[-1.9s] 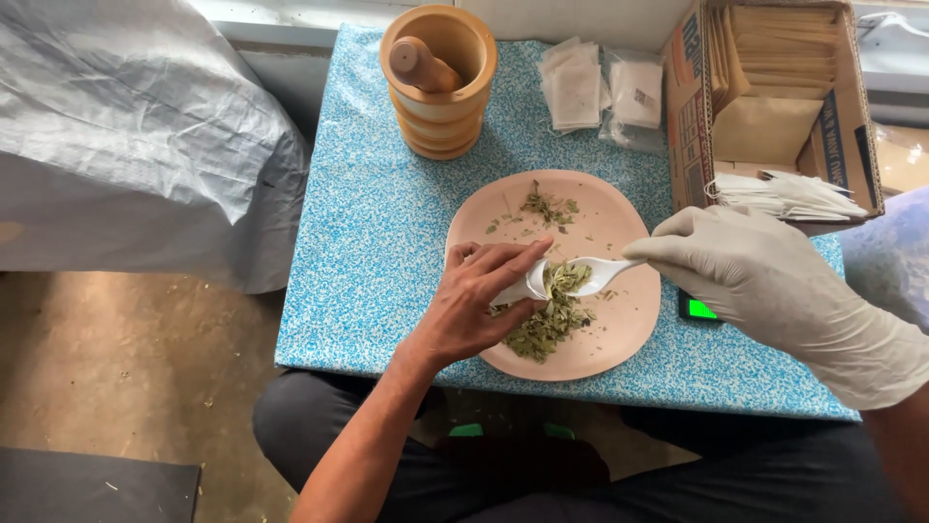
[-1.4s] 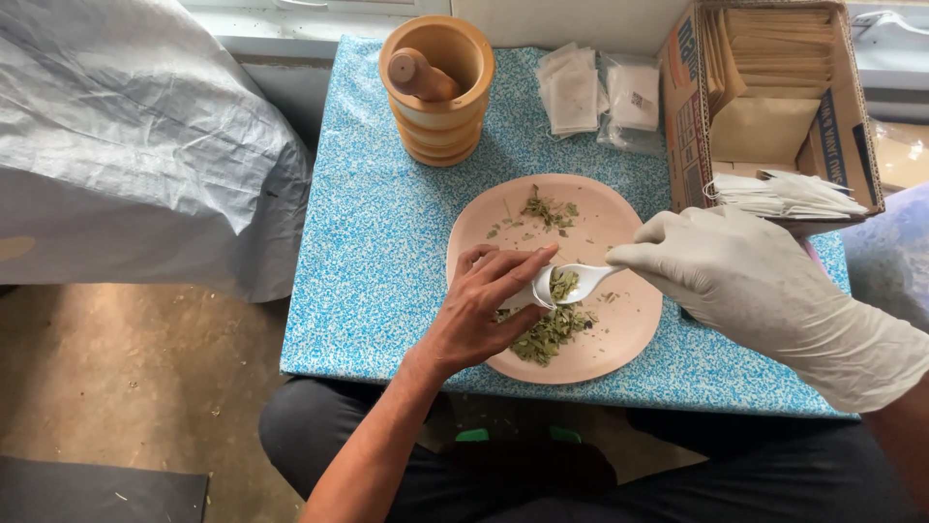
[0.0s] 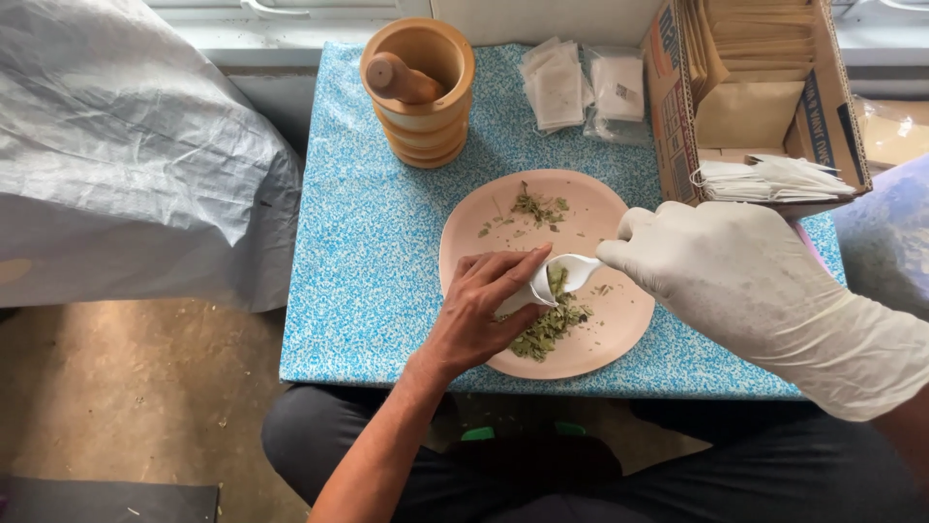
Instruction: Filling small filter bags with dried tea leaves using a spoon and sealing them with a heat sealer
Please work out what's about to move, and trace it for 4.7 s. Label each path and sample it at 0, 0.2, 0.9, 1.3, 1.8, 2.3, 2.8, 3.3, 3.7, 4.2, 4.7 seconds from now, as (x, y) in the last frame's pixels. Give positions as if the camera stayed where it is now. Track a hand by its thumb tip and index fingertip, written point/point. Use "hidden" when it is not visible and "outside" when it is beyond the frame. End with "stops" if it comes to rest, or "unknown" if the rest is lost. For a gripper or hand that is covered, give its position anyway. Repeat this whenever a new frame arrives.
white filter bag with drawstring: (530, 289) (528, 289) (524, 287) (516, 283) (516, 286) (515, 287) (519, 287) (498, 263) (498, 238) (555, 231) (573, 223)
white plastic spoon: (585, 267) (584, 267) (581, 265) (586, 264) (590, 255) (577, 267) (571, 276) (612, 260) (592, 271) (593, 277) (594, 284)
left hand: (546, 308)/(546, 249) (542, 307)/(544, 248) (543, 304)/(542, 242) (543, 300)/(533, 232) (544, 301)/(535, 232) (542, 301)/(533, 233) (542, 309)/(539, 237) (531, 289)/(491, 199) (483, 264)/(466, 178) (526, 231)/(502, 167) (553, 237)/(551, 202)
right hand: (671, 246)/(652, 272) (682, 246)/(652, 268) (674, 243)/(650, 271) (651, 234)/(639, 251) (678, 231)/(657, 250) (645, 248)/(622, 248) (659, 244)/(633, 267) (662, 276)/(644, 250) (620, 293)/(624, 278) (558, 268)/(585, 209) (588, 215)/(593, 212)

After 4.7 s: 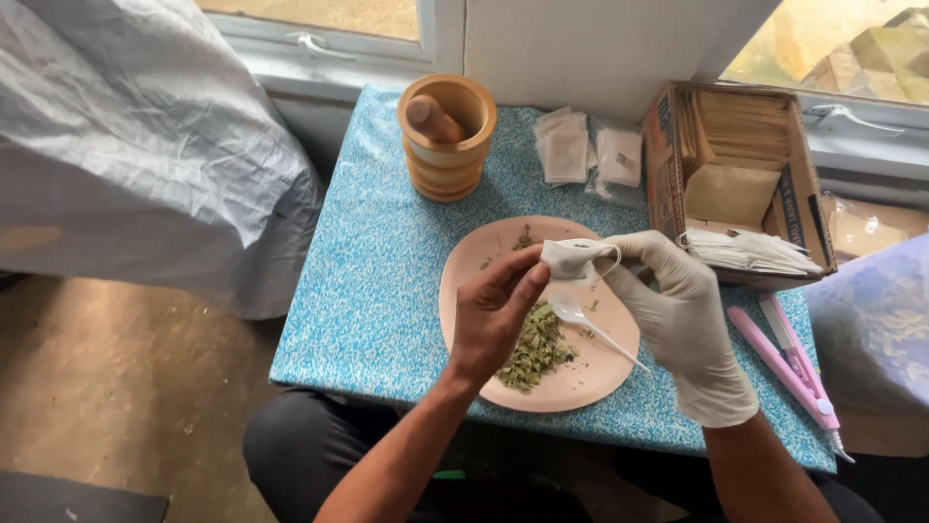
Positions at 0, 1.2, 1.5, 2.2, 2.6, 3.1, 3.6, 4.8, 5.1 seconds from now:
white filter bag with drawstring: (568, 260) (546, 267) (548, 262) (556, 266) (455, 224) (477, 251) (457, 257) (478, 278) (478, 282)
white plastic spoon: (586, 323) (586, 323) (586, 323) (586, 323) (586, 319) (584, 312) (536, 261) (567, 271) (543, 294)
left hand: (549, 270)/(550, 240) (529, 272)/(531, 257) (530, 270)/(529, 256) (547, 281)/(551, 250) (428, 234)/(447, 221) (467, 264)/(464, 229) (440, 259)/(434, 231) (469, 291)/(470, 271) (473, 287)/(470, 254)
right hand: (582, 254)/(586, 253) (564, 267)/(556, 259) (566, 258)/(560, 252) (576, 265)/(576, 265) (608, 325)/(618, 310) (607, 324)/(613, 322) (559, 241)/(565, 249) (592, 254)/(593, 259) (563, 274)/(561, 280)

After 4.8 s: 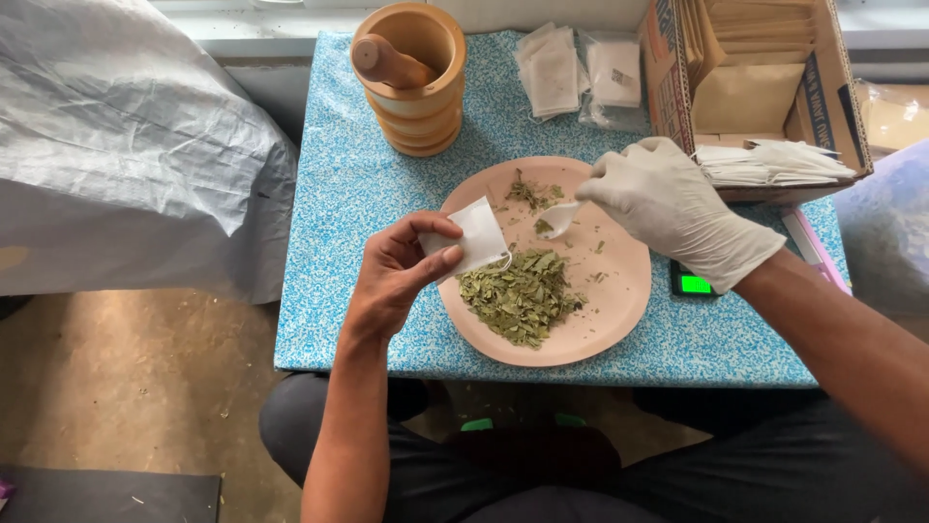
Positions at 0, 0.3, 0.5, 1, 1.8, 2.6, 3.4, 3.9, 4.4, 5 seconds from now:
white filter bag with drawstring: (467, 238) (468, 243) (476, 242) (490, 249) (501, 249) (511, 234) (435, 204) (448, 203) (462, 213) (474, 218)
white plastic spoon: (566, 215) (543, 244) (545, 241) (587, 208) (553, 222) (538, 214) (516, 208) (524, 237) (553, 208) (544, 240)
left hand: (459, 255)/(457, 232) (462, 249)/(456, 214) (465, 246)/(466, 228) (474, 248)/(482, 242) (490, 260)/(504, 231) (519, 273)/(499, 209) (452, 239)/(423, 174) (462, 237)/(434, 178) (470, 248)/(454, 183) (471, 251)/(461, 188)
right hand: (592, 192)/(594, 197) (562, 218)/(561, 225) (565, 219)/(563, 226) (626, 199)/(602, 188) (612, 190)/(570, 199) (598, 168)/(610, 210) (542, 198)/(533, 194) (547, 216)/(539, 223) (584, 192)/(575, 193) (567, 225)/(565, 227)

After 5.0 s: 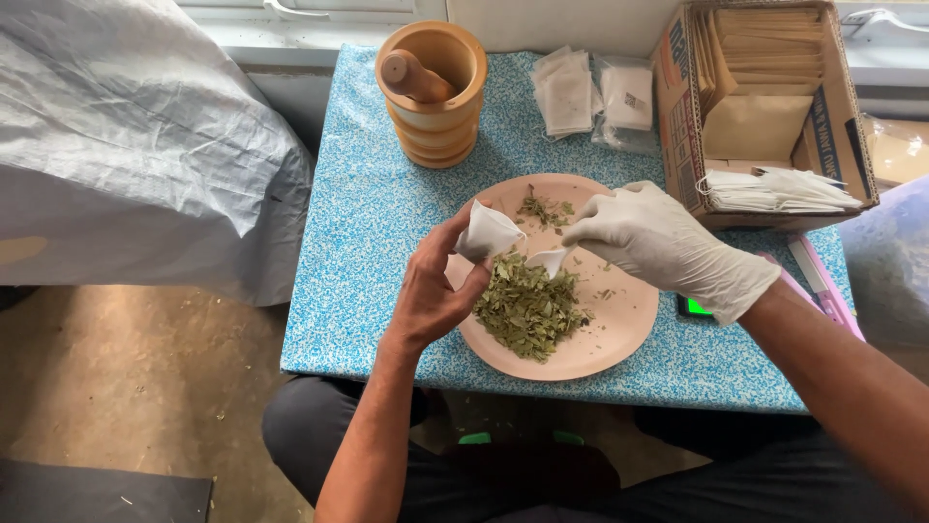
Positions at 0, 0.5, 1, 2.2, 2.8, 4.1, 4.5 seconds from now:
white filter bag with drawstring: (488, 232) (507, 246) (517, 255) (519, 255) (519, 252) (558, 251) (560, 253)
white plastic spoon: (555, 257) (599, 212) (574, 216) (580, 216) (573, 279) (593, 287) (593, 287)
left hand: (483, 265)/(477, 203) (499, 280)/(501, 226) (504, 291)/(508, 227) (527, 287)/(523, 216) (536, 289)/(517, 208) (530, 283)/(535, 242) (525, 276)/(534, 239)
right hand: (577, 243)/(575, 245) (637, 204)/(615, 196) (616, 206)/(588, 201) (627, 220)/(609, 198) (595, 305)/(593, 287) (574, 253)/(578, 248) (570, 267)/(581, 244)

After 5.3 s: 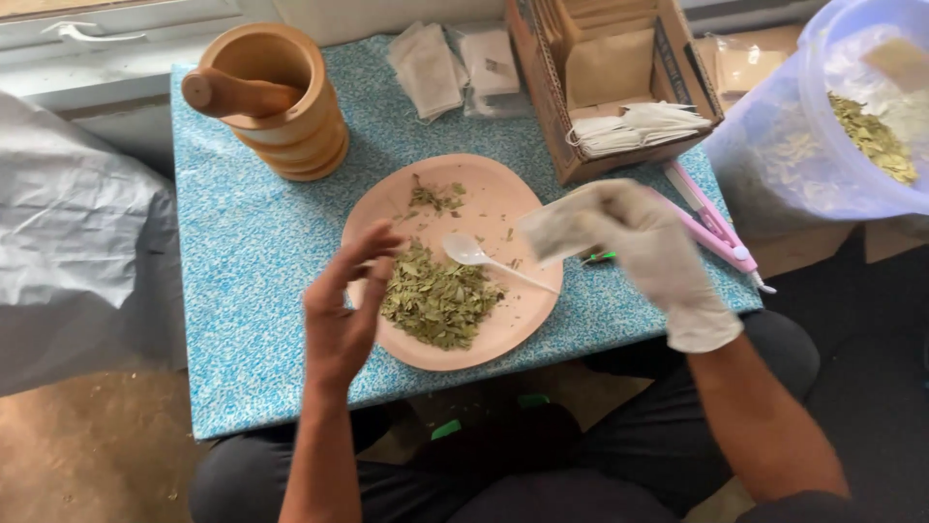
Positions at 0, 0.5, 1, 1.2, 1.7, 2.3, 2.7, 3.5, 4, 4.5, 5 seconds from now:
white filter bag with drawstring: (559, 228) (611, 205) (611, 205) (611, 205) (610, 205) (609, 215) (613, 214) (618, 190) (451, 264) (435, 277) (406, 267)
left hand: (385, 263)/(386, 220) (330, 253)/(335, 226) (312, 255)/(311, 227) (316, 254)/(315, 227) (313, 255)/(313, 230) (318, 254)/(318, 229) (321, 253)/(320, 229) (333, 256)/(340, 231) (459, 293)/(425, 234) (449, 293)/(420, 233) (398, 293)/(384, 222)
right hand: (552, 218)/(544, 204) (666, 181)/(666, 170) (688, 232)/(715, 181) (688, 230)/(717, 188) (670, 205)/(646, 191) (663, 207)/(638, 203) (693, 211)/(682, 208) (643, 191)/(637, 190) (482, 281)/(482, 275) (441, 294)/(455, 290) (503, 281)/(516, 255)

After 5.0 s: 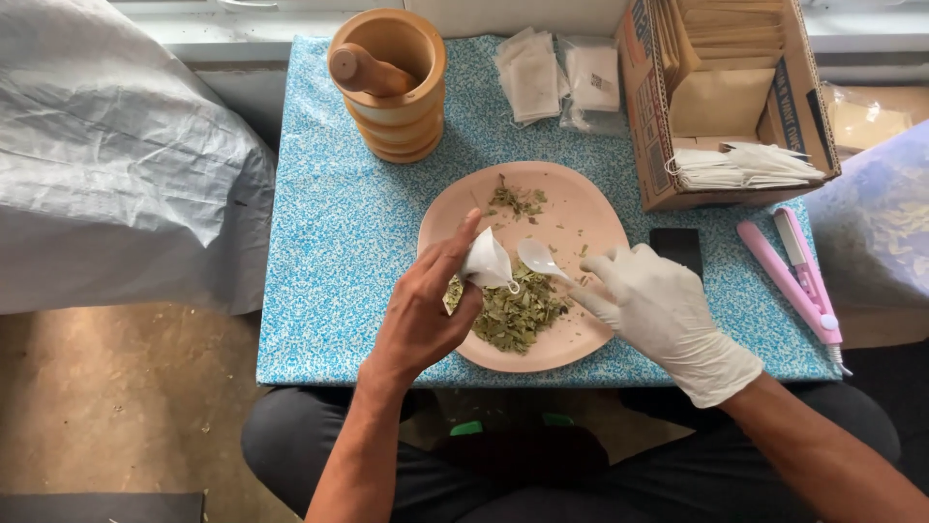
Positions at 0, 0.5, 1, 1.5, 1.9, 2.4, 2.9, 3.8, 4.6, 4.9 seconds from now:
white filter bag with drawstring: (488, 260) (500, 271) (503, 272) (506, 277) (514, 266) (507, 269) (505, 273) (498, 257) (495, 235) (537, 285)
white plastic spoon: (553, 267) (584, 246) (578, 262) (554, 270) (553, 266) (547, 270) (544, 274) (562, 259) (578, 264) (576, 273)
left hand: (472, 284)/(478, 213) (478, 291)/(492, 226) (481, 292)/(495, 226) (487, 298)/(478, 207) (489, 266)/(498, 235) (480, 259)/(484, 232) (486, 256)/(488, 243) (461, 248)/(482, 234) (465, 253)/(462, 225) (506, 283)/(513, 243)
right hand: (571, 293)/(589, 270) (625, 263)/(611, 237) (625, 278)/(607, 248) (591, 276)/(574, 258) (590, 264)/(569, 256) (579, 276)/(559, 263) (573, 280)/(556, 271) (603, 265)/(581, 253) (606, 269)/(600, 257) (617, 289)/(623, 226)

